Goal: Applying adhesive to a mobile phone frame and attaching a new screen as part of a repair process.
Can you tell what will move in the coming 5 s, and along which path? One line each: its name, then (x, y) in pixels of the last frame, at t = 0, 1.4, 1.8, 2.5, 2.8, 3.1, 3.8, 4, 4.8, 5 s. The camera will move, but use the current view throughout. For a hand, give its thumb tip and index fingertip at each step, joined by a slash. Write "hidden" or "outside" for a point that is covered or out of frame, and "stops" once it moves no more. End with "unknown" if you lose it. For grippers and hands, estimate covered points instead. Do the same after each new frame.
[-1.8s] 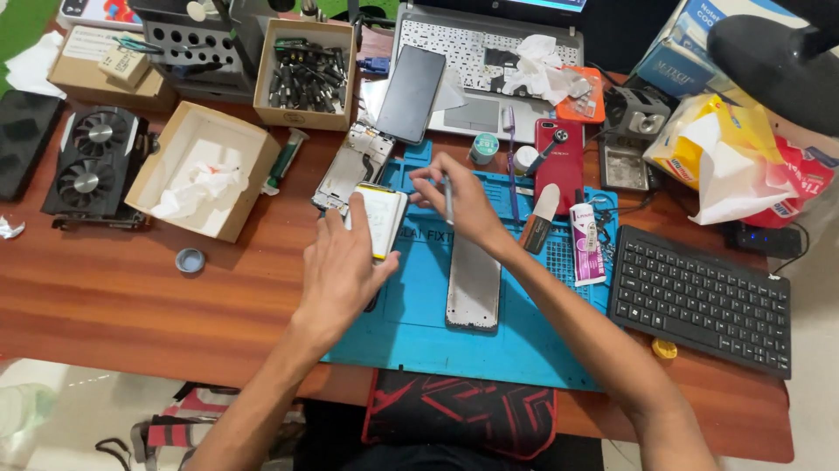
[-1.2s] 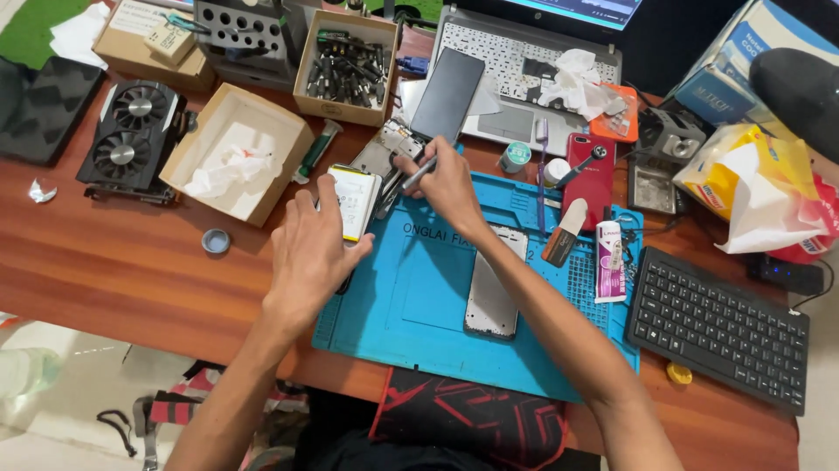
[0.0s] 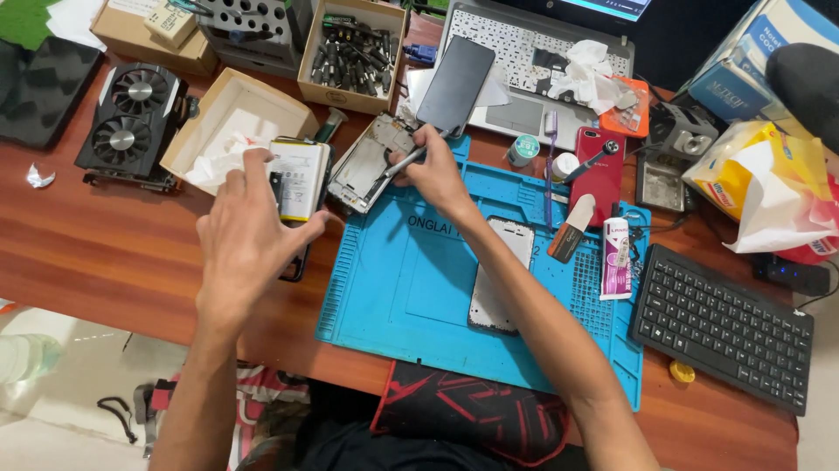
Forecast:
silver precision knife: (408, 160) (548, 239) (582, 286) (564, 297) (565, 287) (571, 274) (557, 291) (563, 296) stops
grey phone frame with black rim: (499, 277) (499, 277) (499, 277) (504, 275) (493, 243) (481, 236) (481, 248) (485, 249) (481, 264) (481, 264)
phone screen with white battery and orange flex cable: (295, 195) (396, 185) (408, 168) (403, 176) stops
opened phone chassis with black ribbon cable: (371, 162) (342, 163) stops
left hand: (321, 221)/(267, 159) (416, 204)/(389, 148) (431, 188)/(410, 138) (500, 243)/(487, 235) (490, 216)/(498, 201) (515, 259)/(493, 201) (510, 266)/(491, 206) (512, 266)/(493, 206) (519, 263)/(477, 215) (519, 265)/(478, 215)
right hand: (386, 155)/(410, 149) (537, 217)/(498, 224) (555, 245)/(544, 252) (538, 258)/(550, 273) (531, 263)/(546, 273) (561, 250)/(558, 225) (531, 263)/(530, 251) (533, 263)/(533, 255) (535, 264)/(541, 268) (537, 263)/(543, 268)

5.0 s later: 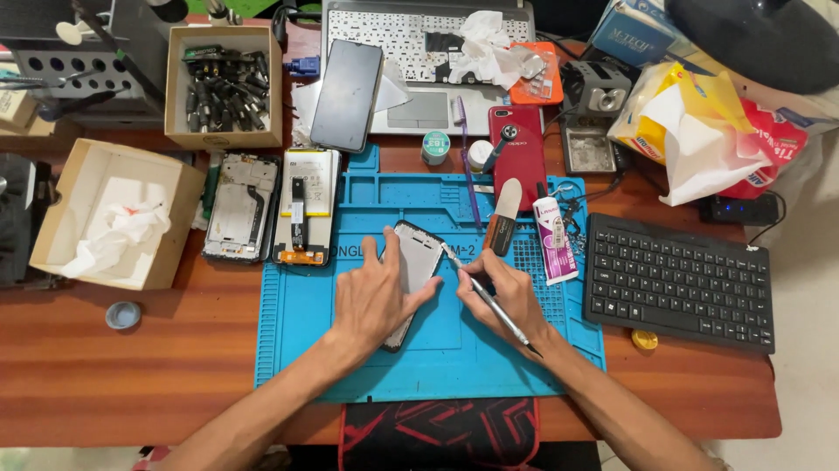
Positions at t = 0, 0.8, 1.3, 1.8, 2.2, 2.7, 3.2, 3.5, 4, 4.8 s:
silver precision knife: (490, 302) (484, 304) (476, 316) (477, 315) (476, 316) (474, 317) (479, 307) (482, 308) (482, 298) (482, 299)
left hand: (440, 278)/(390, 234) (438, 276)/(390, 233) (436, 281)/(388, 233) (436, 279)/(388, 232) (440, 280)/(389, 231) (443, 281)/(389, 232) (439, 281)/(393, 231) (434, 280)/(392, 231) (431, 283)/(393, 229) (435, 303)/(414, 239)
right hand: (459, 273)/(466, 277) (454, 274)/(461, 274) (451, 282)/(449, 276) (451, 281)/(450, 277) (450, 277)/(450, 279) (451, 280)/(449, 281) (449, 270)/(448, 269) (454, 275)/(454, 274) (446, 269)/(447, 259) (449, 268)/(454, 266)

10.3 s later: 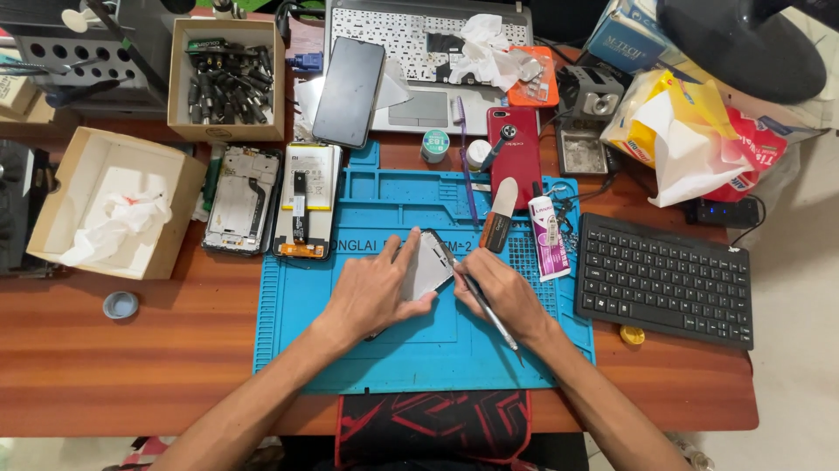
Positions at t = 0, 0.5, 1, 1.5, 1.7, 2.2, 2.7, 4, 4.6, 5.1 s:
right hand: (454, 275)/(458, 278) (450, 268)/(456, 274) (450, 270)/(459, 276) (450, 270)/(459, 276) (451, 270)/(462, 277) (455, 276)/(465, 280) (450, 264)/(457, 270) (457, 270)/(459, 261) (453, 268)/(458, 268) (447, 259)/(452, 266)

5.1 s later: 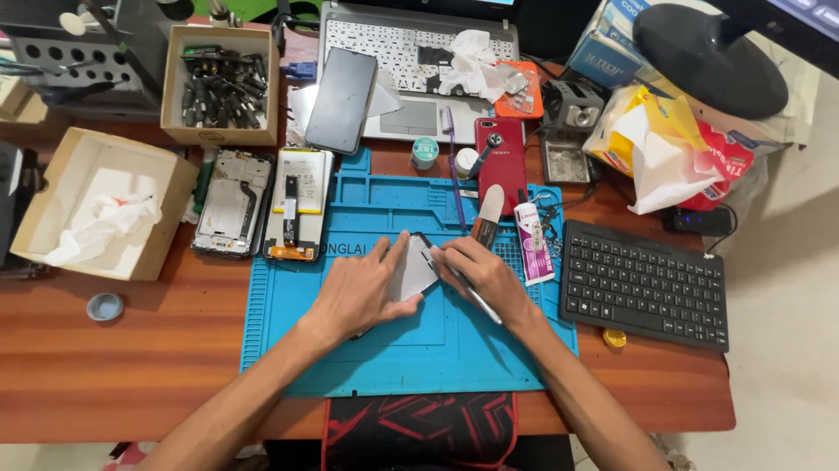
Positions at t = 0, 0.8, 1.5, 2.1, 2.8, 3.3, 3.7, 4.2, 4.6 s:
silver precision knife: (471, 290) (478, 288) (470, 290) (474, 291) (517, 267) (498, 277) (486, 294) (468, 309) (466, 307)
grey phone frame with black rim: (397, 280) (397, 280) (410, 290) (411, 291) (422, 228) (387, 252) (368, 246) (375, 253) (375, 257)
left hand: (420, 298)/(406, 236) (418, 299)/(406, 235) (423, 319)/(430, 248) (428, 321)/(430, 249) (413, 262)/(405, 209) (439, 255)/(410, 227) (416, 248)/(397, 241) (428, 246)/(396, 252) (421, 252)/(396, 255)
right hand: (436, 261)/(440, 267) (441, 260)/(446, 258) (444, 250)/(446, 251) (452, 251)/(456, 258) (475, 237)/(500, 248) (453, 249)/(472, 255) (454, 261)/(451, 251) (437, 272)/(437, 269) (437, 273)/(437, 271)

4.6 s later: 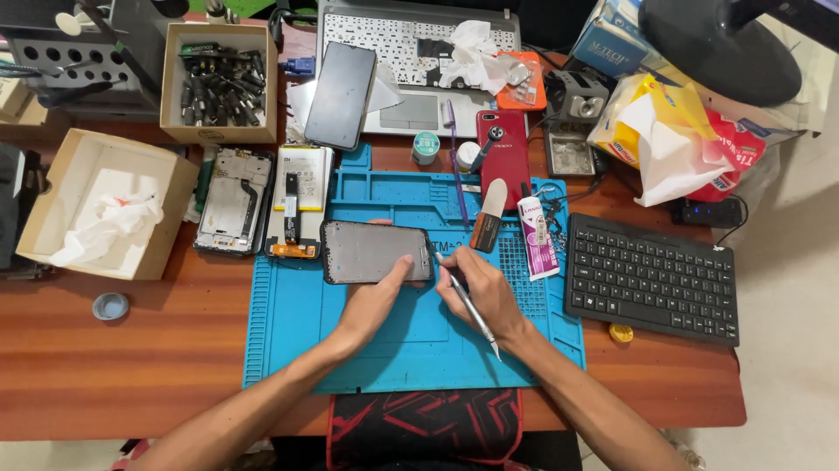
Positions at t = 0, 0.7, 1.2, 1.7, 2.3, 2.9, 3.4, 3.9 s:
grey phone frame with black rim: (376, 254) (385, 268) (385, 271) (382, 270) (383, 269) (381, 263) (381, 258) (382, 233)
left hand: (423, 249)/(398, 251) (414, 255)/(404, 245) (409, 259)/(399, 250) (409, 258)/(400, 248) (416, 269)/(401, 252) (405, 258)/(395, 236) (405, 254)/(392, 229) (413, 234)/(373, 183)

